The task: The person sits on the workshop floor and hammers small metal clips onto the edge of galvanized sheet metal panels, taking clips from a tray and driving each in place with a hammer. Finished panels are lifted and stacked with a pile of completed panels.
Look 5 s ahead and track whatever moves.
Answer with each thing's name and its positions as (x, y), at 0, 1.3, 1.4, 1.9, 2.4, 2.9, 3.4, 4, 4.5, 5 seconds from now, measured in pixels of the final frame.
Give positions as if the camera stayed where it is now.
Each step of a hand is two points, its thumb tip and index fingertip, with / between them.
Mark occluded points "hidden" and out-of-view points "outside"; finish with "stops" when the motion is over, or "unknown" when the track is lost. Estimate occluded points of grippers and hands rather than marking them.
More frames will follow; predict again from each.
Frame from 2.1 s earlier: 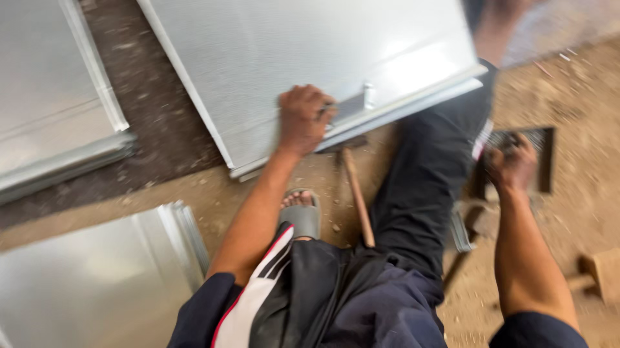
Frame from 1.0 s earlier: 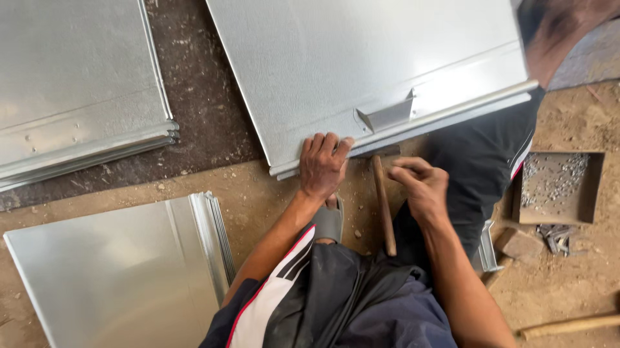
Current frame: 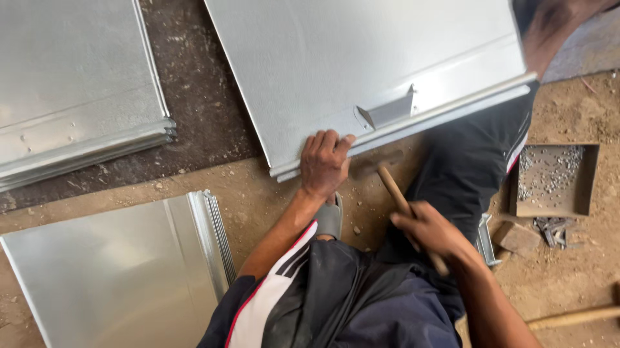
hammer with steel head and wooden handle: (402, 203) (388, 149) (408, 170) (416, 144) (415, 184) (385, 148) (385, 146) (387, 145) (398, 203) (375, 188)
galvanized sheet metal panel: (368, 63) (373, 58) (378, 72) (371, 55) (372, 62) (364, 43) (369, 55) (374, 50) (379, 45) (361, 11)
left hand: (344, 149)/(351, 137) (344, 149)/(353, 139) (347, 150)/(354, 138) (345, 150)/(353, 138) (349, 151)/(354, 137) (346, 146)/(353, 136) (346, 150)/(353, 138) (347, 150)/(353, 138) (391, 129)/(385, 95) (377, 138)/(386, 101)
right hand: (392, 217)/(405, 231) (399, 177)/(402, 193) (403, 178)/(402, 192) (422, 184)/(410, 199) (399, 184)/(399, 196) (392, 171)/(395, 194) (395, 167)/(399, 184) (392, 166)/(399, 184) (389, 214)/(403, 233) (366, 197)/(381, 209)

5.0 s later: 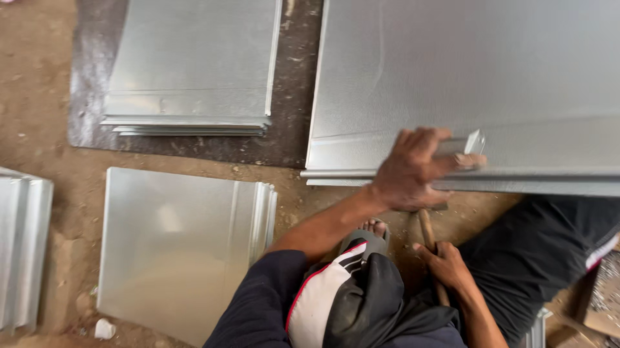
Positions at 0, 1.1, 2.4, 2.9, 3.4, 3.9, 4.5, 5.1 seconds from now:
hammer with steel head and wooden handle: (430, 240) (435, 247) (430, 253) stops
galvanized sheet metal panel: (470, 77) (193, 68) (251, 31) stops
galvanized sheet metal panel: hidden hidden outside outside outside outside outside (578, 69)
left hand: (452, 190)/(475, 159) (143, 107)/(154, 103) (478, 111)/(482, 98) (473, 121)/(475, 108) (475, 117)/(478, 106) (476, 117)/(478, 105) (485, 112)/(480, 102) (355, 69)/(356, 75)
right hand: (417, 246)/(428, 264) (420, 252)/(437, 270) (603, 15)/(608, 28) unknown

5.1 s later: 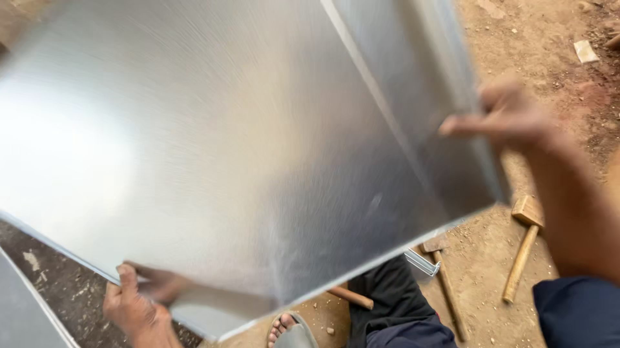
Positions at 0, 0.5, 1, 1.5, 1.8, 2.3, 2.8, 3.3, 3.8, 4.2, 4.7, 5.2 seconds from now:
galvanized sheet metal panel: (252, 145) (259, 185) (192, 189) (218, 202) (223, 208) (233, 220) (215, 222) stops
small folded metal clip: hidden hidden hidden hidden hidden hidden (413, 255) (413, 254) (253, 238) (263, 244) stops
left hand: (123, 265)/(132, 264) (141, 198)/(119, 191) (168, 319)/(132, 329) (160, 318)/(158, 315) (165, 317)/(157, 318) (186, 318)/(175, 321) (240, 271)/(238, 269) (247, 275)/(243, 272) (238, 252)/(225, 247) (256, 260)/(245, 250) (234, 284)/(192, 282) (252, 269)/(188, 268)
right hand: (449, 121)/(475, 121) (370, 210)/(375, 213) (292, 286)/(294, 289) (309, 201)/(307, 202) (311, 207)/(306, 213) (320, 222)/(318, 228) (424, 262)/(425, 261) (421, 263)/(423, 260) (261, 229)/(265, 236) (276, 226)/(275, 211) (286, 226)/(305, 205) (288, 230)/(310, 212)

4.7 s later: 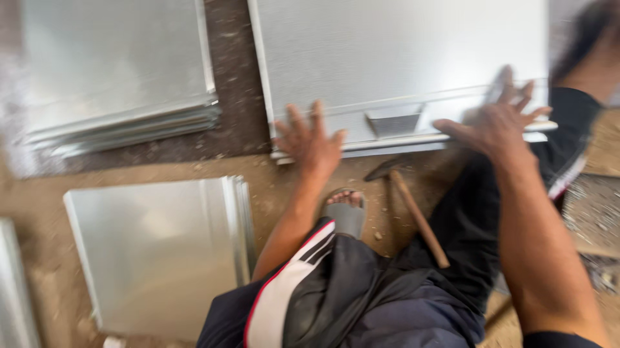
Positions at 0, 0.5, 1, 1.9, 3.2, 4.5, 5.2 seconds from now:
galvanized sheet metal panel: (402, 53) (402, 53) (402, 53) (402, 53) (402, 53) (408, 70) (393, 74)
small folded metal clip: (394, 123) (394, 123) (394, 123) (404, 124) (409, 123) (411, 110) (399, 126)
left hand: (344, 136)/(315, 102) (369, 138)/(320, 87) (370, 138)/(322, 86) (389, 125)/(396, 116) (413, 140)/(408, 106) (392, 139)/(416, 91) (381, 144)/(406, 115)
right hand: (434, 127)/(470, 122) (433, 132)/(470, 134) (432, 130)/(469, 132) (595, 199)/(598, 190) (568, 211)/(567, 218) (418, 135)/(422, 131) (427, 157)/(431, 152)

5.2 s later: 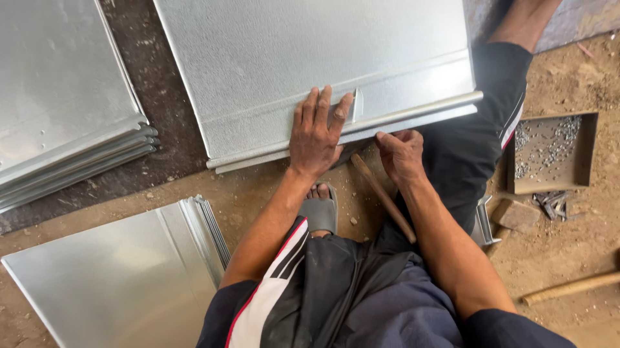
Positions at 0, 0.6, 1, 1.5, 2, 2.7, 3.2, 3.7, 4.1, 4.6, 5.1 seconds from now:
hammer with steel head and wooden handle: (378, 190) (380, 192) (400, 156) (384, 146) (378, 153) (413, 156) (371, 146) (425, 164) (408, 155) (387, 152) (386, 148)
left hand: (333, 130)/(349, 96) (364, 133)/(350, 95) stops
right hand: (380, 134)/(382, 128) (374, 202)/(382, 213) (401, 176)/(401, 200) (390, 169)/(393, 192) (391, 169)/(391, 187) (403, 172)/(394, 194) (383, 170)/(383, 185) (395, 182)/(388, 187) (397, 163)/(389, 187) (388, 164)/(390, 182) (389, 162)/(390, 178)

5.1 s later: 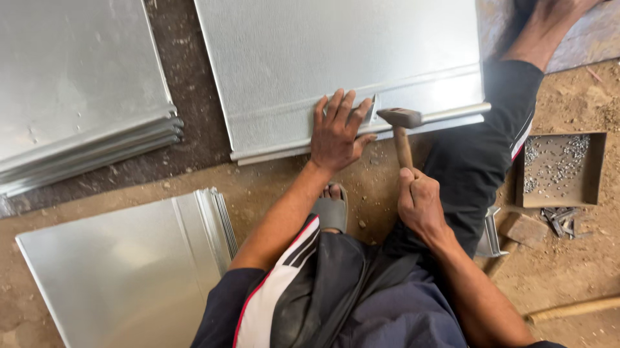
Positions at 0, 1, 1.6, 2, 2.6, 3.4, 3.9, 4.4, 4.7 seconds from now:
hammer with steel head and wooden handle: (403, 152) (403, 195) (387, 188) (387, 188) (387, 188) (387, 188) (387, 188) (417, 178) (412, 137)
left hand: (374, 141)/(369, 102) (369, 143)/(365, 103) (371, 141)/(366, 103) (374, 145)/(366, 99) (352, 126)/(372, 93) (350, 136)/(368, 103) (365, 146)/(368, 105) (372, 109)/(368, 111) (370, 109)/(367, 108)
right hand: (402, 169)/(402, 185) (383, 200)/(395, 214) (534, 154)/(532, 148) (565, 154)/(561, 153) (378, 159)/(378, 155) (397, 137)/(401, 136) (383, 160)/(390, 151) (408, 205)/(415, 210) (412, 159)/(413, 182)

